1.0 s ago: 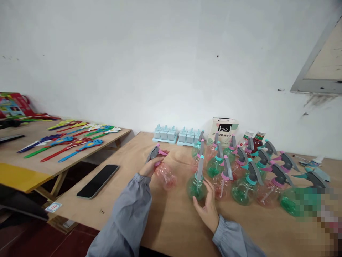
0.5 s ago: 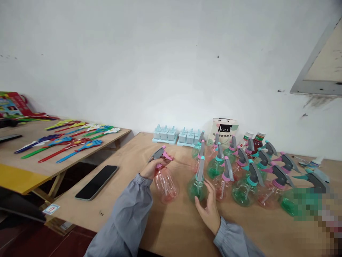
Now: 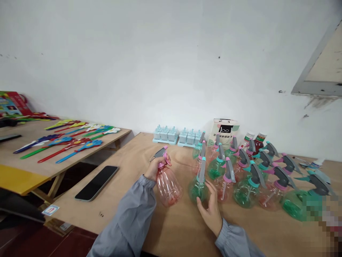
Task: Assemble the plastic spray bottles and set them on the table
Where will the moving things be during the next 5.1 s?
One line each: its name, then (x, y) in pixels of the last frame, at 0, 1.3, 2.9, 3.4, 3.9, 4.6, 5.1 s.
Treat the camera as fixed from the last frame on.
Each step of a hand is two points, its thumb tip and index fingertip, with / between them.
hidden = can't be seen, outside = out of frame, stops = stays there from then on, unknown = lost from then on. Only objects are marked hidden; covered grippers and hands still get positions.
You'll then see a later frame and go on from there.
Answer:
pink spray bottle: (167, 181) (166, 184) (146, 172) (149, 156) (152, 140) stops
green spray bottle: (199, 188) (199, 188) (199, 188) (199, 188) (199, 188) (183, 186) (173, 192)
left hand: (166, 162)/(167, 160) (166, 166)/(168, 163) (151, 176)/(142, 165) unknown
right hand: (200, 196)/(205, 183) (200, 195)/(205, 183) (199, 195)/(204, 183) (200, 195)/(204, 183) (197, 195)/(205, 181) (195, 194)/(197, 180) (193, 165)/(205, 158)

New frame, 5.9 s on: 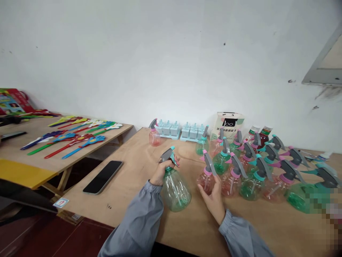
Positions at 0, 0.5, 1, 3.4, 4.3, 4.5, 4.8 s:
green spray bottle: (175, 186) (177, 187) (174, 189) (145, 142) stops
pink spray bottle: (207, 179) (207, 179) (207, 180) (205, 181) (178, 186) (175, 187) (173, 190)
left hand: (174, 166)/(177, 162) (177, 166)/(180, 162) (176, 165)/(179, 163) (147, 140)/(136, 136) (178, 165)/(175, 155) (174, 167)/(173, 160) (172, 169)/(173, 161)
right hand: (200, 185)/(212, 172) (200, 185)/(211, 172) (200, 184)/(210, 172) (201, 186)/(208, 174) (200, 151)/(207, 145) unknown

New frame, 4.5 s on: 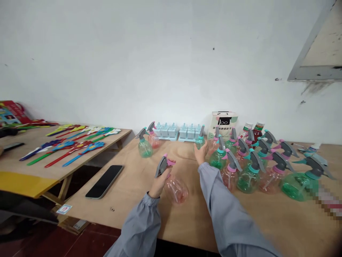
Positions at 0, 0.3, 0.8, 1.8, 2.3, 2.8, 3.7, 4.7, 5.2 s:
pink spray bottle: (175, 184) (173, 187) (170, 187) (180, 187) (179, 185) (166, 174) (133, 157) (135, 155) (135, 155)
green spray bottle: (200, 141) (200, 140) (199, 171) (208, 181) (208, 181) (208, 182) (207, 182) (204, 185) (205, 189)
left hand: (173, 165)/(172, 160) (171, 167)/(172, 160) (172, 164)/(177, 157) (181, 165)/(184, 162) (180, 164)/(184, 161) (172, 158)/(173, 154) (137, 148)/(135, 147) (211, 182)/(202, 160) (210, 183)/(204, 165)

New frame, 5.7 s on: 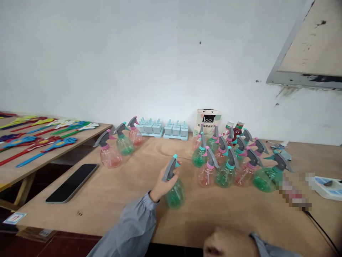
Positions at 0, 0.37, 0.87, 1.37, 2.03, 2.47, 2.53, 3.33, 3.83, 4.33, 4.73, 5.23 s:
green spray bottle: (175, 188) (169, 193) (172, 192) (172, 190) (167, 191) (90, 182) (82, 181) (87, 173) stops
pink spray bottle: (207, 173) (207, 173) (208, 173) (207, 173) (206, 174) (205, 177) (205, 176) (203, 178) (201, 177) (196, 177) (184, 184) (171, 188)
left hand: (180, 173)/(180, 163) (176, 167)/(180, 163) (176, 165)/(177, 165) (174, 165)/(178, 162) (169, 165)/(173, 164) (97, 158)/(93, 158) (92, 158)/(88, 156) (90, 152)/(78, 150) unknown

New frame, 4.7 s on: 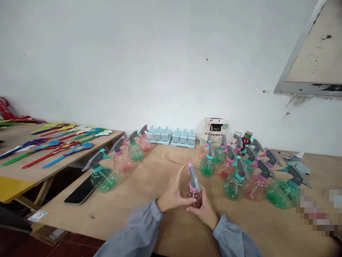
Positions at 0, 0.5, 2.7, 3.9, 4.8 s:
pink spray bottle: (193, 193) (179, 195) (165, 168) (157, 143) (160, 142)
green spray bottle: (208, 163) (209, 163) (210, 178) (206, 177) (192, 181)
left hand: (192, 196)/(185, 167) (183, 172)/(182, 166) (171, 159)/(171, 153) (163, 147)/(155, 142) (200, 178)/(194, 160)
right hand: (186, 208)/(193, 183) (206, 167)/(216, 159) (205, 182)/(215, 171) (202, 185)/(213, 173) (190, 194)/(197, 177)

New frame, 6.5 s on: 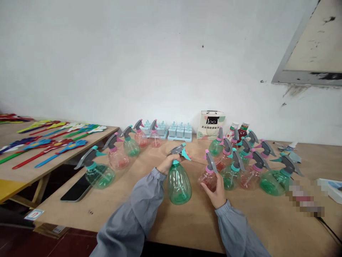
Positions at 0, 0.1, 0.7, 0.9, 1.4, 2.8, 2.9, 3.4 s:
green spray bottle: (178, 180) (178, 180) (177, 181) (177, 182) (175, 184) (146, 145) stops
pink spray bottle: (209, 177) (209, 177) (209, 177) (209, 177) (209, 177) (207, 178) (207, 178) (195, 185)
left hand: (180, 159)/(185, 155) (179, 158)/(184, 157) (179, 159)/(183, 157) (180, 160)/(184, 159) (178, 161)/(184, 159) (149, 136)/(135, 130) (146, 138)/(134, 133) (199, 180)/(190, 158)
right hand: (203, 182)/(213, 169) (203, 182)/(213, 169) (203, 182)/(213, 168) (203, 182)/(213, 169) (203, 182)/(213, 169) (203, 184)/(212, 171) (201, 184)/(211, 171) (193, 194)/(198, 177)

